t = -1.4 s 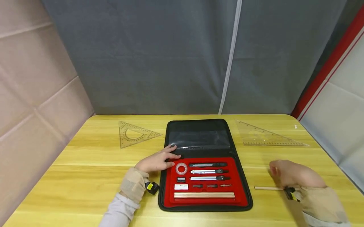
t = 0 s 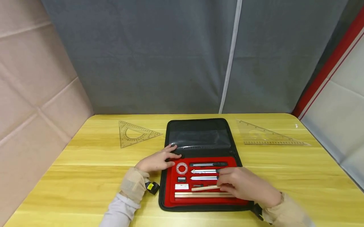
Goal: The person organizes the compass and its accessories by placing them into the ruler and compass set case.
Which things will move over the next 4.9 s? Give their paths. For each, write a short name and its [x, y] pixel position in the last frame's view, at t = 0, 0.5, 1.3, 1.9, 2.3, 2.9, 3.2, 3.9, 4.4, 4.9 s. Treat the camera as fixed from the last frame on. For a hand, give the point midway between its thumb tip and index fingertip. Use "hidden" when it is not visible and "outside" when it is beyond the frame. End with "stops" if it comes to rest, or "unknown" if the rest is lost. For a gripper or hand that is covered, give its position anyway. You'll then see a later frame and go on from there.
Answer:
wooden pencil: [215, 187] [203, 196] [200, 199] [204, 199] stops
right hand: [220, 192] [206, 204] [204, 207] [236, 200] [235, 202] [235, 201] [234, 199] [233, 200] [232, 202] unknown

